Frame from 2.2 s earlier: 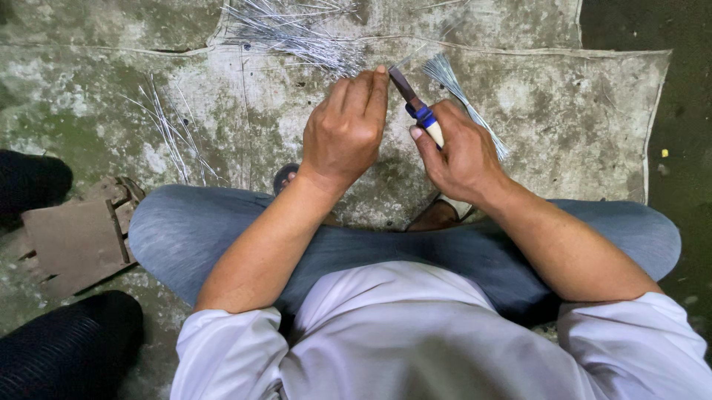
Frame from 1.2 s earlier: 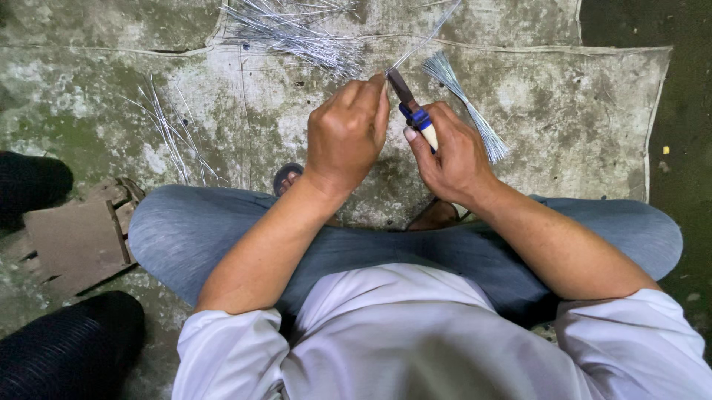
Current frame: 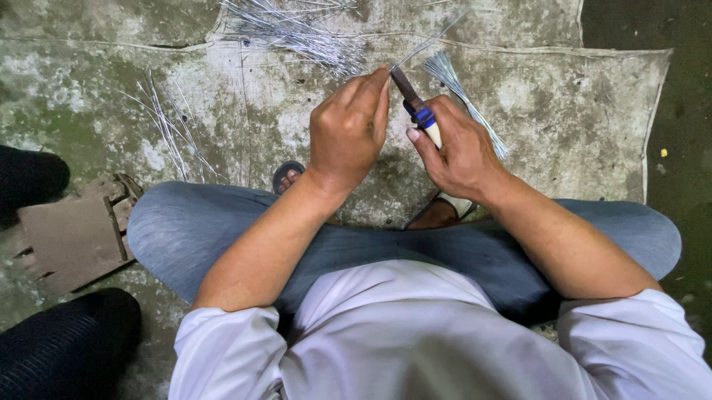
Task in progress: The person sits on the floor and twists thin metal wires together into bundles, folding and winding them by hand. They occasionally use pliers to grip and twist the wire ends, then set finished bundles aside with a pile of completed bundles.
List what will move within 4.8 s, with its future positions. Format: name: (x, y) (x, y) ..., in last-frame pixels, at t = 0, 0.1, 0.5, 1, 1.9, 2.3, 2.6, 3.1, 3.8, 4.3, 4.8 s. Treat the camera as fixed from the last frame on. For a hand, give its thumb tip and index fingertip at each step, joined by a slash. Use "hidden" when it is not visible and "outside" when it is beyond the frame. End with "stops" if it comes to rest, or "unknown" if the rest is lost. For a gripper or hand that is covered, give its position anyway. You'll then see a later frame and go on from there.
pliers with blue and cream handles: (419, 111) (421, 110) (417, 110) (461, 81) (417, 113) (418, 114) (418, 112) (415, 114) (418, 123) stops
right hand: (413, 132)/(418, 111) (413, 131)/(417, 110) (411, 133)/(407, 116) (425, 112)/(430, 108) (409, 138)/(406, 122) (410, 137)/(412, 117) (412, 134)/(417, 115) (409, 138)/(405, 121) (425, 143)/(404, 146) (435, 138)/(416, 149) (421, 139)/(417, 135)

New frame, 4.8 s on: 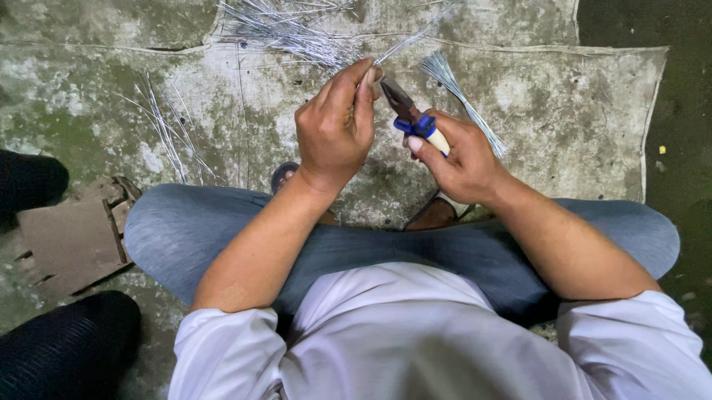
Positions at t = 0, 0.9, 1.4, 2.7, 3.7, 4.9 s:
pliers with blue and cream handles: (414, 121) (408, 126) (442, 94) (412, 121) stops
few thin wires twisted together: (398, 47) (393, 51) (397, 51) (406, 57) (410, 58) (424, 54)
left hand: (369, 79)/(370, 60) (369, 85)/(371, 67) (372, 85)/(372, 71) (379, 86)/(378, 84) (380, 86)/(383, 93) (375, 87)/(383, 99)
right hand: (417, 138)/(413, 134) (405, 138)/(410, 129) (411, 124)/(416, 113) (400, 141)/(405, 120) (403, 139)/(405, 118) (406, 135)/(410, 120)

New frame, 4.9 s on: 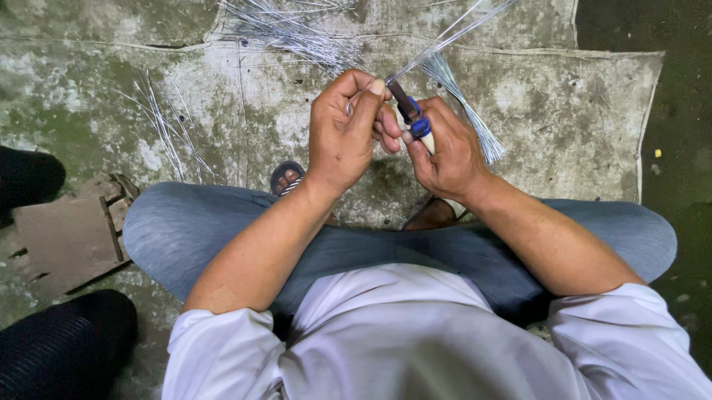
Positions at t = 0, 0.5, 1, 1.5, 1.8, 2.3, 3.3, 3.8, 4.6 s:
pliers with blue and cream handles: (415, 119) (416, 119) (413, 103) (419, 138) (423, 151) stops
few thin wires twisted together: (427, 53) (427, 52) (402, 46) (428, 45) (439, 50) (471, 68) (448, 66) (426, 7) (279, 46)
left hand: (378, 85)/(385, 98) (376, 83)/(385, 97) (372, 76)/(385, 84) (388, 79)/(395, 84) (386, 87)/(391, 89) (401, 106)/(405, 110) (414, 103)/(416, 108) (390, 71)/(387, 62) (267, 111)/(279, 99)
right hand: (408, 134)/(411, 119) (412, 134)/(413, 116) (409, 122)/(408, 108) (416, 147)/(425, 136) (404, 105)/(397, 93) (422, 92)/(416, 99) (447, 75)/(441, 77) (405, 37)/(402, 39) outside

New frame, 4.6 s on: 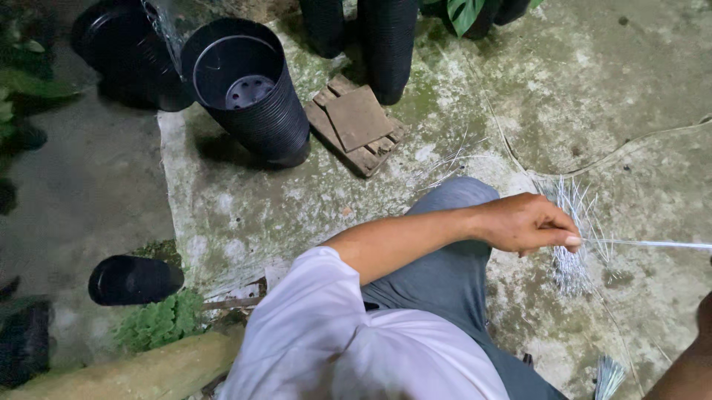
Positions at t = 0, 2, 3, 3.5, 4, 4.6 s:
thick tied bundle of straight wires: (607, 380) (607, 380) (607, 380) (607, 380) (607, 380) outside
right hand: (709, 262)/(695, 260) (568, 337)/(572, 335) unknown

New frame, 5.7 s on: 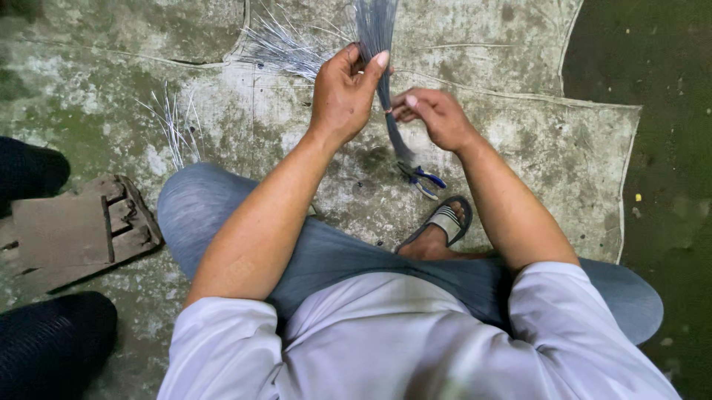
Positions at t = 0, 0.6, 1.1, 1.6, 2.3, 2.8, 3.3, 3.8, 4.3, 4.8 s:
thick tied bundle of straight wires: (384, 89) (399, 90) (398, 96) (395, 96) (396, 94) (408, 85) (410, 85) (407, 90) (407, 107) (408, 109)
left hand: (386, 58)/(386, 59) (402, 81)/(394, 80) (401, 87)/(393, 82) (401, 85)/(390, 78) (404, 82)/(393, 73) (410, 92)/(400, 78) (407, 94)/(396, 78) (403, 94)/(396, 79) (410, 101)/(404, 95) (412, 105)/(405, 106)
right hand: (411, 97)/(398, 105) (427, 65)/(423, 70) (420, 71)/(419, 73) (425, 70)/(422, 74) (428, 67)/(426, 74) (432, 65)/(435, 70) (435, 61)/(436, 55) (437, 62)/(438, 62) (452, 63)/(458, 70) (535, 20)/(530, 44)

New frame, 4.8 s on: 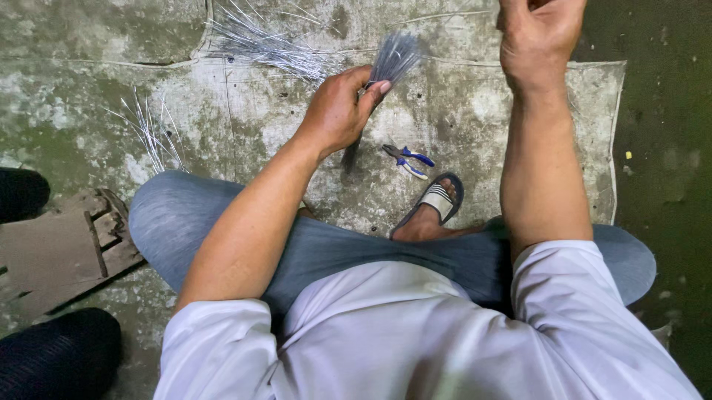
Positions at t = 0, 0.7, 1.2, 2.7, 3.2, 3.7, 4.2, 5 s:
thick tied bundle of straight wires: (373, 89) (371, 93) (367, 91) (431, 116) (428, 117) (426, 116) (429, 118) hidden
left hand: (387, 84)/(381, 86) (379, 92)/(372, 90) (371, 88)/(361, 93) (348, 57)/(348, 70) (350, 66)/(345, 91) (348, 71)/(348, 95) (348, 57)/(354, 75) (361, 44)/(385, 50)
right hand: outside/(502, 7) outside (515, 5)/(508, 31) (414, 112)/(416, 110) (409, 117)/(413, 117) (405, 116)/(405, 114) (396, 64)/(398, 69) (367, 77)/(362, 76)

